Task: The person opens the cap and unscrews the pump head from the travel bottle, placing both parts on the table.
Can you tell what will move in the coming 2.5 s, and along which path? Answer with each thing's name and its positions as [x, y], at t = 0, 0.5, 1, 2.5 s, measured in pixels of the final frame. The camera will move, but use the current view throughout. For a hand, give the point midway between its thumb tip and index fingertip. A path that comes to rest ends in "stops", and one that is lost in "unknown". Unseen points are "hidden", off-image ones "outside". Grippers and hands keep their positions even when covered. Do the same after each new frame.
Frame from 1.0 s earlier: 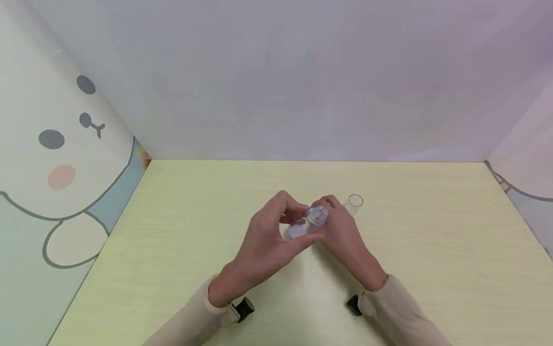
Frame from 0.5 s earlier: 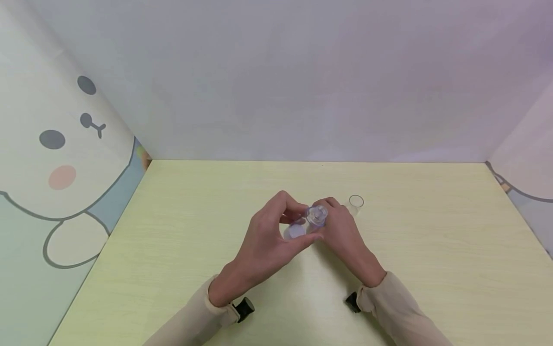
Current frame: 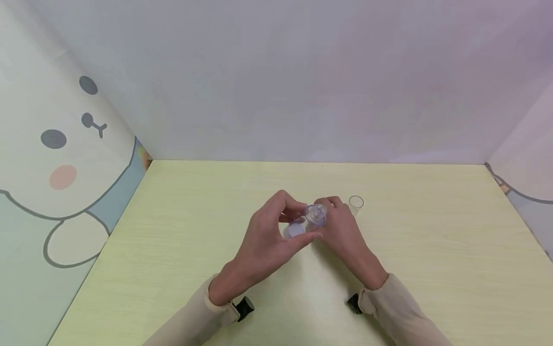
clear plastic travel bottle: [306, 221] [301, 214] [298, 208] [288, 207]
left hand: [311, 228] [309, 218] [305, 211] [292, 208]
right hand: [313, 220] [321, 214] [333, 225] [354, 247]

